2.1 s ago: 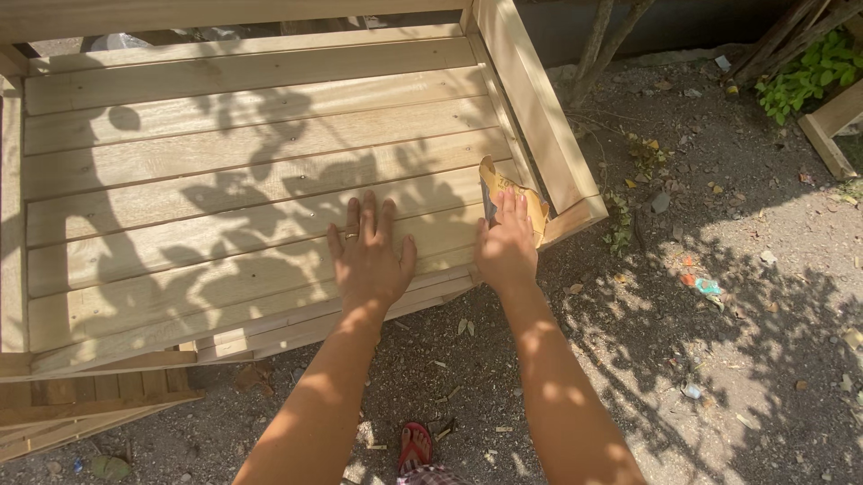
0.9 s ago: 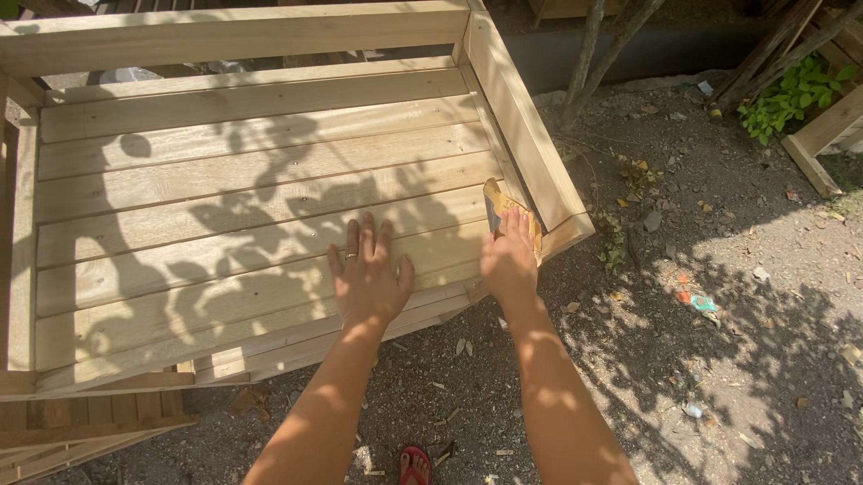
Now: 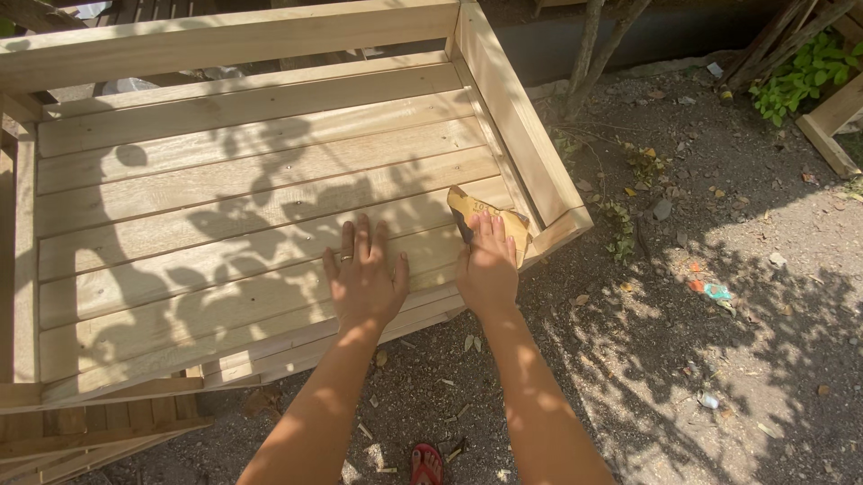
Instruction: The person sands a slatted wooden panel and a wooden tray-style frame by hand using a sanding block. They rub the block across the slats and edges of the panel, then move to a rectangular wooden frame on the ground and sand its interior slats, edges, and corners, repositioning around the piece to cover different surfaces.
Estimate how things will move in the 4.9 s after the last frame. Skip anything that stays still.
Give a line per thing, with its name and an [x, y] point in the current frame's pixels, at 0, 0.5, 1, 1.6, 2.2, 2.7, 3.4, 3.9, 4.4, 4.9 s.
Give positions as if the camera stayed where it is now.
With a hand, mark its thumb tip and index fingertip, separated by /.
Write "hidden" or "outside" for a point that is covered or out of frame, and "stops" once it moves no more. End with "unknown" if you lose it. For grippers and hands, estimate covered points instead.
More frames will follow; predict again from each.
yellow sandpaper-wrapped sanding block: [488, 222] [484, 215] [479, 216] [468, 268] [376, 270] [436, 235] [475, 231] [303, 288] [455, 248] [437, 244]
left hand: [401, 256]/[380, 221] [401, 257]/[381, 221] [402, 257]/[380, 221] [403, 255]/[382, 221] [240, 288]/[212, 261] [278, 266]/[256, 234] [255, 264]/[244, 229] [243, 264]/[244, 228] [285, 268]/[276, 233] [279, 260]/[274, 235]
right hand: [464, 266]/[475, 231] [459, 257]/[470, 225] [457, 253]/[467, 222] [449, 289]/[459, 248] [362, 305]/[364, 262] [424, 262]/[433, 236] [447, 254]/[452, 226] [284, 320]/[288, 280] [407, 262]/[436, 237] [398, 263]/[431, 229]

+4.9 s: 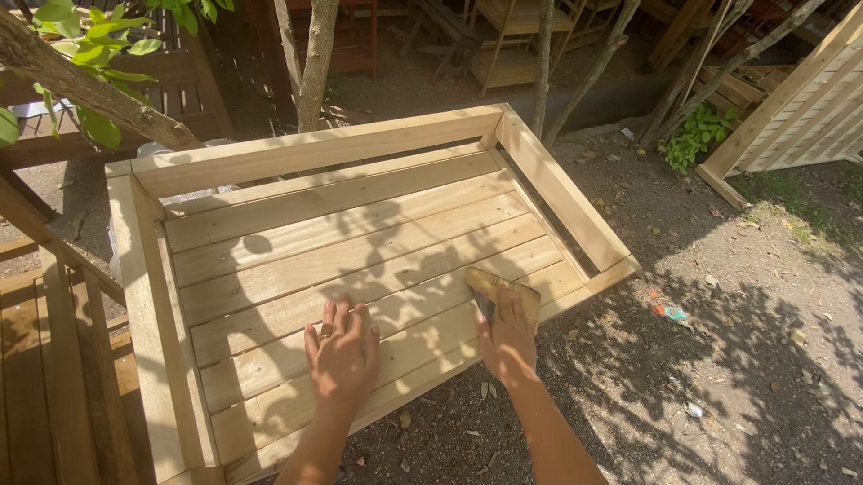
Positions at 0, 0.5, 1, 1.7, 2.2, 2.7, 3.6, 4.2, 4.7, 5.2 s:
yellow sandpaper-wrapped sanding block: [503, 296] [431, 330] [442, 306] [477, 285] [422, 307] [372, 301] [402, 296] [389, 301] [467, 277] [428, 283]
left hand: [374, 327]/[359, 305] [371, 324]/[356, 304] [361, 307]/[345, 288] [304, 350]/[262, 328] [305, 352]/[264, 330] [304, 336]/[262, 313] [308, 336]/[265, 314] [309, 337]/[267, 314] [311, 338]/[270, 316] [299, 340]/[268, 314]
right hand: [473, 316]/[493, 285] [421, 357]/[425, 327] [428, 334]/[444, 321] [453, 306]/[455, 280] [418, 333]/[406, 324] [355, 341]/[335, 309] [387, 332]/[366, 303] [377, 338]/[353, 307] [441, 311]/[422, 276] [407, 312]/[390, 280]

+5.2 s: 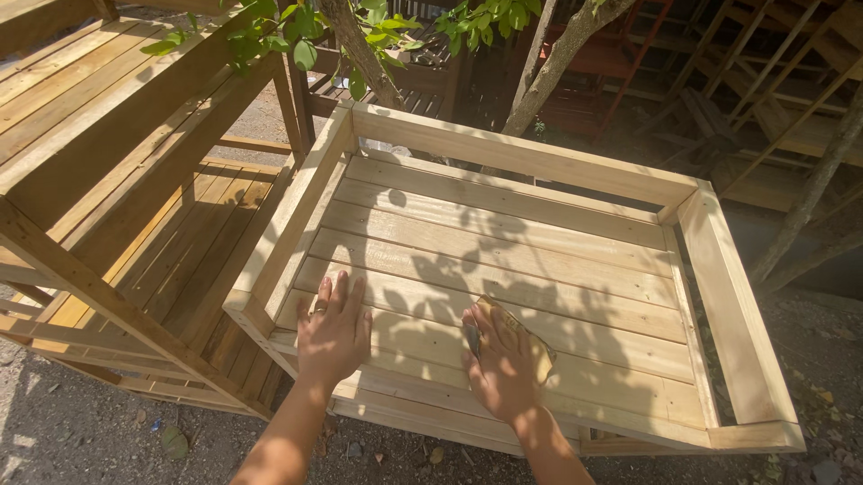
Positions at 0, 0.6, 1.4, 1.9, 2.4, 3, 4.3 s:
yellow sandpaper-wrapped sanding block: [508, 341] [480, 340] [541, 362] [457, 334] [547, 355] [509, 343] [552, 357]
right hand: [471, 354]/[474, 314] [441, 347]/[450, 314] [494, 361]/[521, 319] [428, 350]/[435, 304] [503, 351]/[522, 314] [467, 348]/[479, 308] [500, 345]/[522, 307]

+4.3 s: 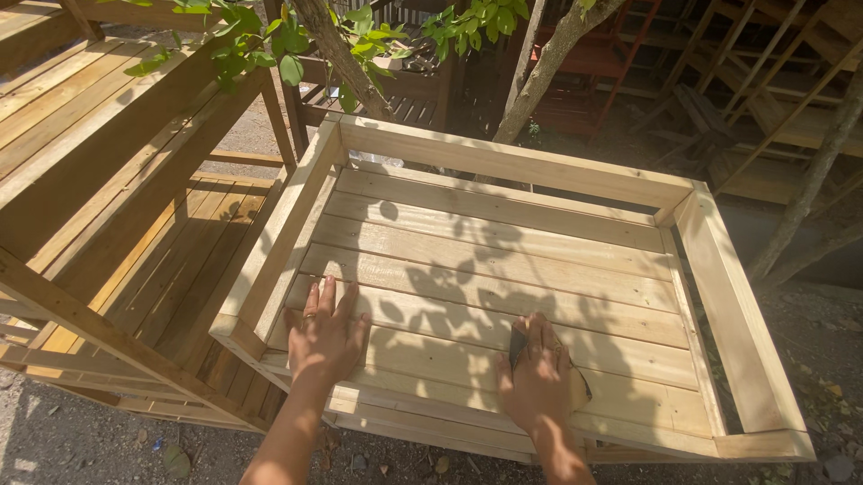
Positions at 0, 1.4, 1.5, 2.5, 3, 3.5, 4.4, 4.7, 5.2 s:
yellow sandpaper-wrapped sanding block: [549, 364] [480, 347] [568, 361] [634, 372] [409, 337] [522, 356] [499, 361] [443, 348] [504, 356]
right hand: [495, 353]/[516, 313] [438, 353]/[449, 312] [518, 354]/[534, 318] [576, 345]/[601, 319] [375, 350]/[380, 312] [475, 345]/[498, 309] [452, 359]/[476, 321] [404, 359]/[416, 318] [458, 348]/[477, 316]

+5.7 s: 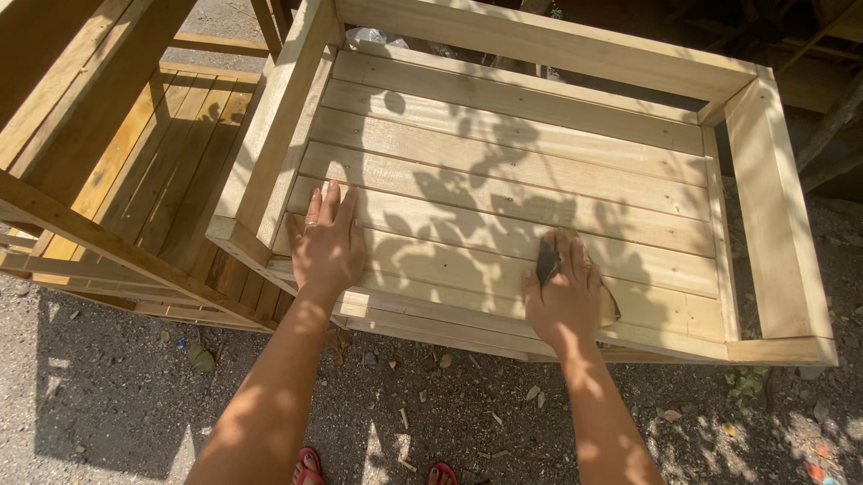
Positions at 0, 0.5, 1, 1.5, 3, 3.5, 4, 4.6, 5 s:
yellow sandpaper-wrapped sanding block: [577, 280] [409, 232] [627, 290] [434, 258] [430, 258] [415, 262] [417, 248] [427, 245] [489, 302]
right hand: [526, 269]/[545, 233] [381, 249]/[386, 207] [567, 268]/[592, 237] [391, 279]/[398, 236] [399, 292]/[403, 253] [383, 294]/[394, 267] [380, 276]/[386, 244] [389, 272]/[388, 226] [443, 319]/[442, 272]

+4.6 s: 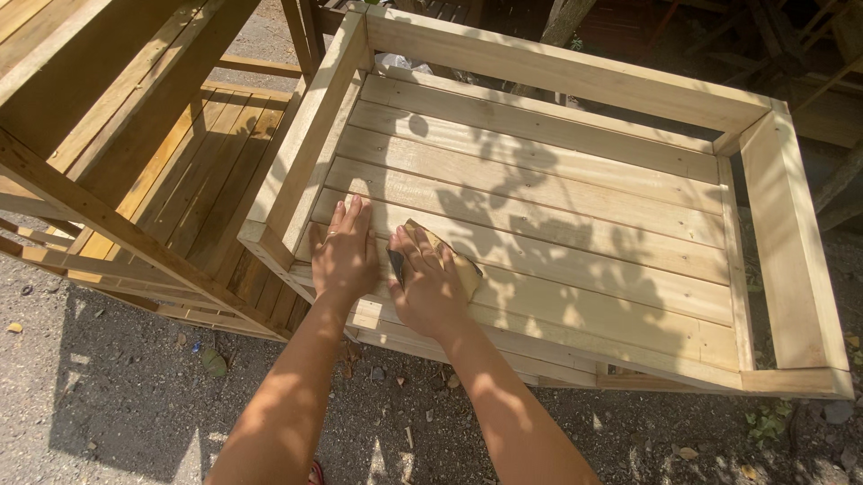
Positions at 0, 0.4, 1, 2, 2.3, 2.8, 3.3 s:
yellow sandpaper-wrapped sanding block: [436, 264] [495, 323] [470, 309] [407, 276] [363, 257] [336, 232] [340, 229]
left hand: [372, 231]/[367, 204] [376, 233]/[367, 204] [374, 235]/[366, 204] [357, 232]/[345, 199] [382, 267]/[369, 228] [385, 254]/[338, 223] [382, 247]/[343, 219]
right hand: [398, 288]/[399, 243] [448, 337]/[449, 291] [425, 330]/[428, 290] [353, 297]/[362, 250] [384, 240]/[374, 209] [417, 255]/[420, 230] [420, 259]/[424, 224]

